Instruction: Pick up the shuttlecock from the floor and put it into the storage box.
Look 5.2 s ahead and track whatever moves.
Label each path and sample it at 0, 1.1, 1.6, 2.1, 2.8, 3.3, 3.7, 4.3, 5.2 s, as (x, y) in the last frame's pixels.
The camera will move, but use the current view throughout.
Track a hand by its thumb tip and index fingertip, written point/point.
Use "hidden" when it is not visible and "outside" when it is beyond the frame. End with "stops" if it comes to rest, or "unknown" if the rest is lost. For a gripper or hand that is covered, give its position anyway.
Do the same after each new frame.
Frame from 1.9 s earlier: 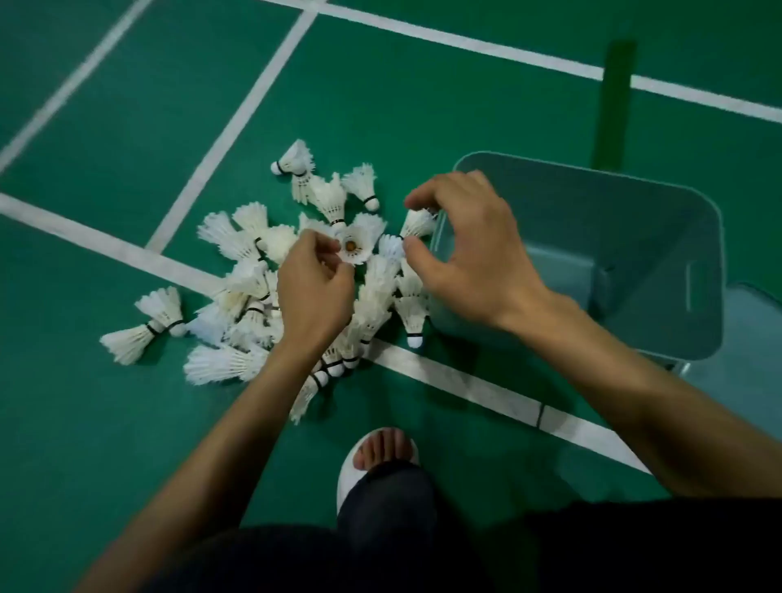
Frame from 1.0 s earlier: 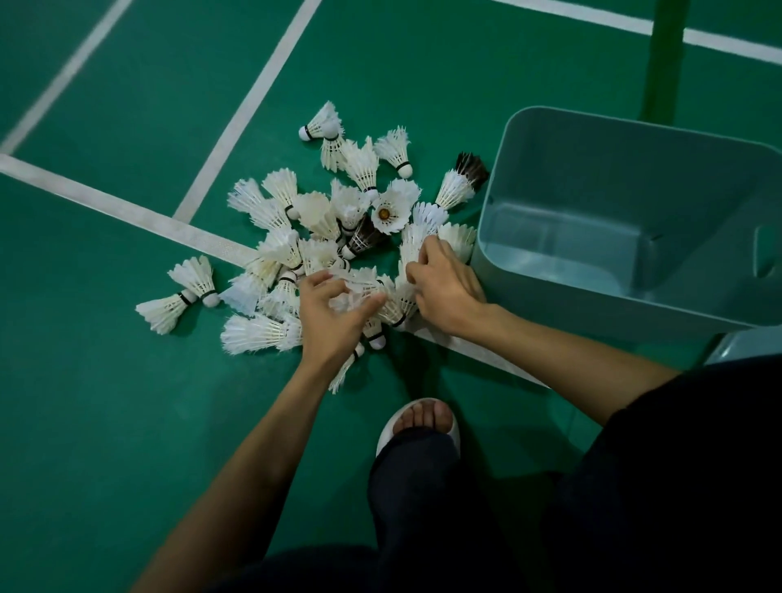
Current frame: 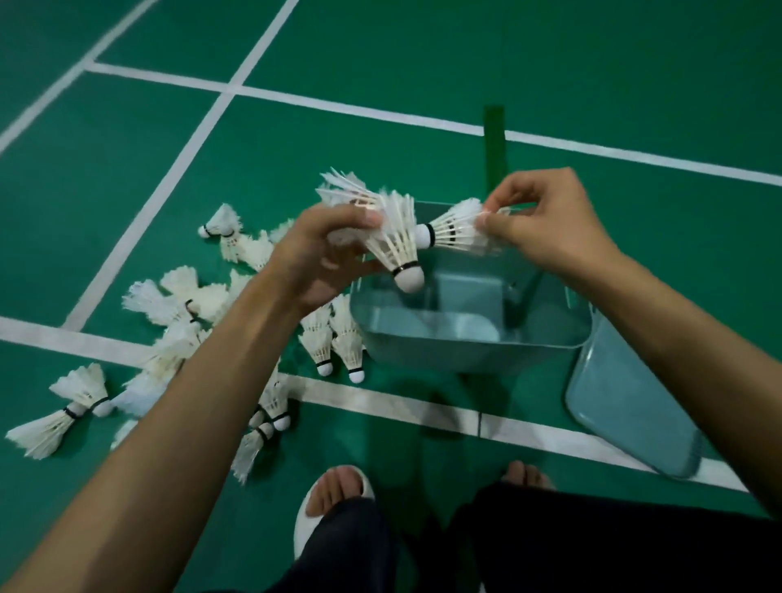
white feather shuttlecock: (457, 229) (475, 266) (411, 271) hidden hidden hidden hidden hidden hidden
white feather shuttlecock: (346, 196) (441, 261) (436, 305) (447, 295) (449, 281) (413, 273) (415, 276) stops
white feather shuttlecock: (354, 220) (438, 247) (434, 262) (430, 275) (419, 277) (434, 288) (461, 320) (454, 295) (437, 285)
white feather shuttlecock: (398, 242) (441, 294) (432, 307) (425, 319) (423, 324) (425, 328) (427, 321) (393, 317) (437, 301)
left hand: (381, 224)/(386, 221) (451, 288)/(445, 275) (416, 327)/(417, 321) (439, 309)/(429, 301) (433, 309)/(420, 307) (443, 318)/(428, 307) (445, 314)/(443, 308) (420, 321)/(415, 301) (460, 291)/(448, 258)
right hand: (476, 221)/(484, 220) (480, 271)/(485, 265) (419, 282)/(423, 272) (451, 272)/(440, 267) (461, 277)/(466, 276) (429, 263)/(435, 268) (470, 309)/(454, 301) (470, 277)/(467, 273) (455, 299)/(457, 297)

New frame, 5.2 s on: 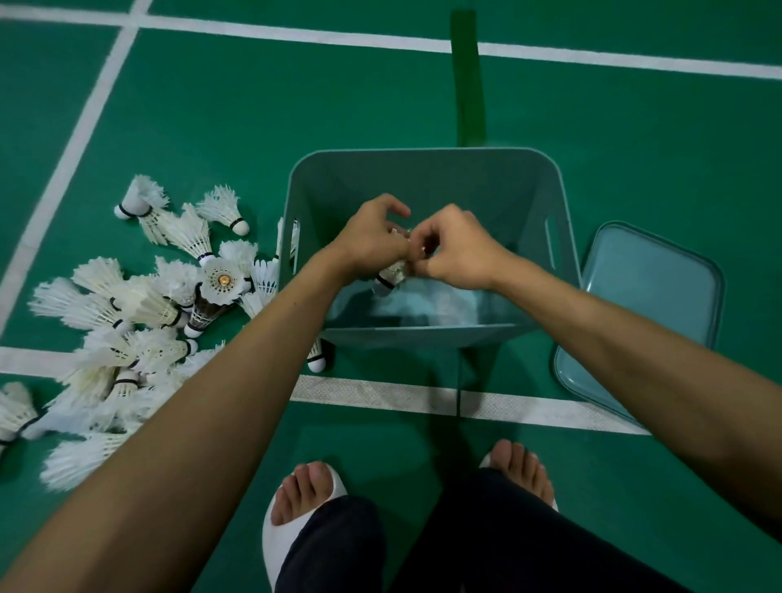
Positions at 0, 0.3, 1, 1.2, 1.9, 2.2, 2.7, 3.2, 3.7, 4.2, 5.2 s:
white feather shuttlecock: (392, 275) (447, 234) (411, 244) (408, 247) (408, 247) (408, 247) (408, 247) (408, 247) (408, 247) hidden hidden
white feather shuttlecock: hidden hidden hidden hidden hidden hidden (247, 351) (170, 312) (457, 240) (436, 243) (427, 245)
white feather shuttlecock: hidden hidden hidden hidden hidden (221, 359) (221, 350) (106, 263) (373, 193) (397, 243) (479, 236)
white feather shuttlecock: hidden hidden hidden hidden hidden hidden (256, 401) (168, 349) (352, 278) (356, 294) (363, 300)
left hand: (419, 259)/(405, 218) (378, 251)/(376, 243) (360, 263)/(375, 244) (358, 248)/(377, 229) (221, 388)/(166, 396) (252, 370)/(193, 364) (230, 390)/(210, 354) (144, 274)/(126, 285) (392, 207)/(358, 187) (392, 248)/(381, 267) (390, 242)/(385, 269)
right hand: (414, 271)/(416, 268) (456, 229)/(464, 228) (400, 231)/(425, 227) (431, 217)/(442, 223) (231, 363)/(215, 373) (256, 350)/(242, 326) (251, 347)/(238, 351) (144, 283)/(162, 275) (472, 222)/(481, 226) (444, 244)/(447, 241) (488, 214)/(494, 213)

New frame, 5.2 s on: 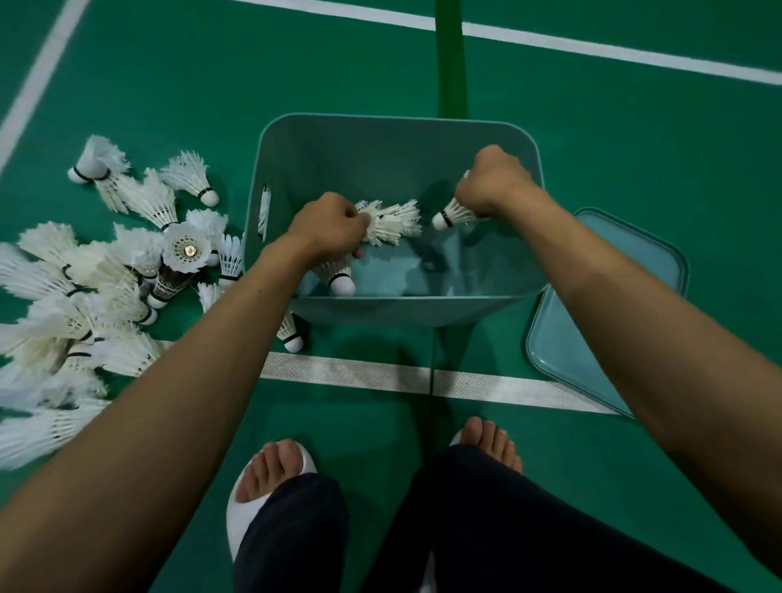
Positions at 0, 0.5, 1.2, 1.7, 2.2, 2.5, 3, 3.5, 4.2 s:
white feather shuttlecock: (457, 213) (415, 225) (411, 223) stops
white feather shuttlecock: (337, 275) (344, 273) (376, 245) (454, 200) (427, 221) (426, 218) (429, 231) stops
bunch of white shuttlecocks: hidden hidden hidden hidden hidden hidden hidden (174, 335) (208, 294)
white feather shuttlecock: hidden hidden hidden hidden hidden hidden hidden (216, 297) (242, 280)
left hand: (367, 216)/(361, 244) (384, 239)/(378, 240) (369, 159)/(371, 167) (370, 250)/(367, 226) (354, 238)/(370, 212) (355, 235)/(370, 210) (351, 229)/(366, 205) (177, 223)/(195, 215) (233, 292)/(213, 302)
right hand: (467, 191)/(472, 190) (431, 215)/(422, 214) (380, 233)/(380, 243) (473, 201)/(474, 191) (440, 219)/(433, 212) (441, 212)/(438, 208) (456, 188)/(452, 203) (231, 218)/(225, 235) (223, 265)/(220, 268)

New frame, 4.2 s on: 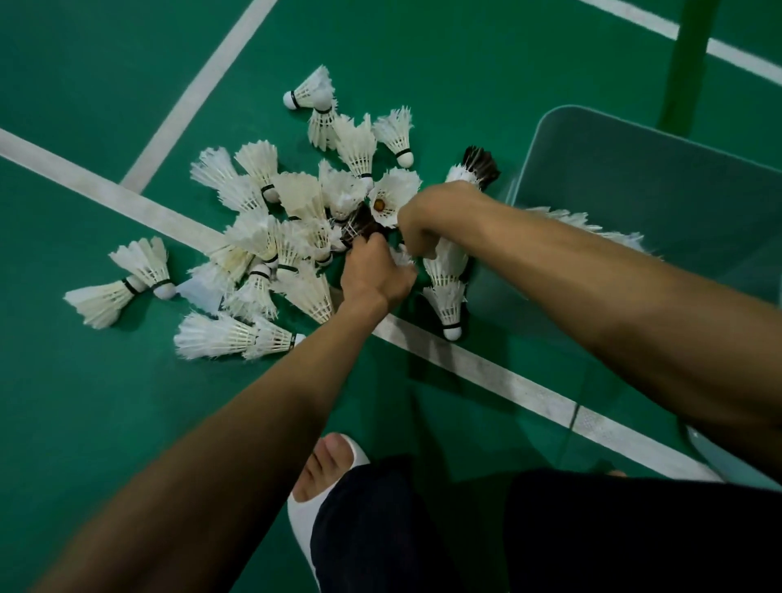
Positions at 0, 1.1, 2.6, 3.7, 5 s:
bunch of white shuttlecocks: (398, 259) (623, 128) (542, 294) (518, 274) (519, 255)
white feather shuttlecock: (445, 258) (665, 68) hidden hidden (616, 291)
left hand: (414, 263)/(386, 265) (645, 159)/(601, 117) (559, 308)/(555, 274) (544, 256)/(543, 261) (550, 217)/(560, 224)
right hand: (433, 238)/(428, 240) (675, 74)/(666, 10) (569, 238)/(579, 241) (574, 269)/(571, 272) (630, 289)/(646, 290)

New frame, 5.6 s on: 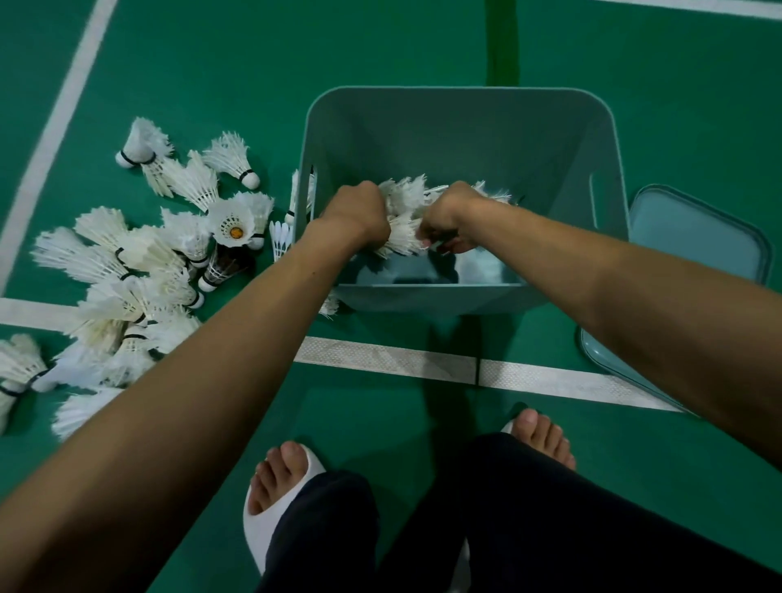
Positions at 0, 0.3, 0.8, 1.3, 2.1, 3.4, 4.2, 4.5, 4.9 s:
white feather shuttlecock: (231, 224) (231, 224) (231, 224) (231, 224) (219, 207) (399, 149) (450, 242) (428, 246) (431, 241)
black feather shuttlecock: (222, 268) (222, 268) (227, 261) (231, 254) hidden (265, 93) (425, 193) (417, 212) (413, 212)
white feather shuttlecock: (187, 235) (187, 235) (187, 235) (187, 235) (179, 219) (223, 122) (409, 179) (398, 191) (396, 186)
left hand: (367, 223)/(378, 224) (363, 221)/(378, 224) (263, 174)/(300, 172) (236, 267)/(205, 254) (198, 220)/(154, 207) (296, 104)/(250, 138) (419, 208)/(402, 196) (418, 221)/(385, 211) (415, 219)/(381, 211)
right hand: (418, 236)/(425, 236) (422, 233)/(434, 231) (386, 154)/(388, 158) (244, 189)/(241, 207) (205, 196)/(211, 197) (407, 152)/(430, 131) (457, 236)/(470, 229) (445, 236)/(446, 230) (446, 219)/(451, 212)

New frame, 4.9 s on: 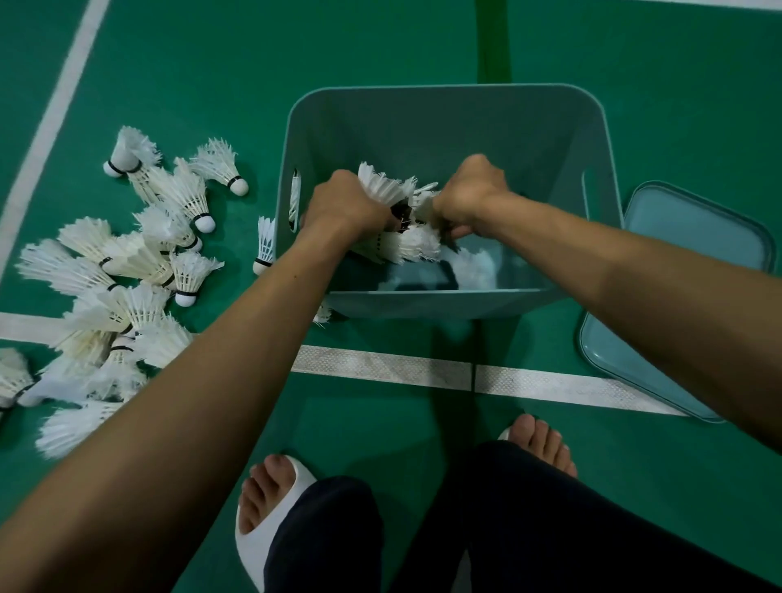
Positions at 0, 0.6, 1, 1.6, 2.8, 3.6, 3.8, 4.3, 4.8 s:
black feather shuttlecock: (402, 213) (469, 206) (470, 236) (451, 241) stops
white feather shuttlecock: (382, 187) (411, 174) (400, 203) (428, 215) (476, 242) stops
left hand: (405, 220)/(369, 212) (444, 212)/(417, 204) (403, 244)/(383, 228) (433, 257)/(410, 227) (406, 274)/(396, 236) (361, 200)/(382, 170) (265, 175)/(270, 138) (141, 304)/(125, 310) (198, 336)/(135, 330)
right hand: (436, 220)/(442, 213) (484, 219)/(494, 214) (485, 223)/(489, 229) (454, 229)/(458, 233) (481, 239)/(491, 234) (461, 169)/(475, 174) (334, 157)/(353, 147) (215, 293)/(198, 286) (193, 309)/(188, 308)

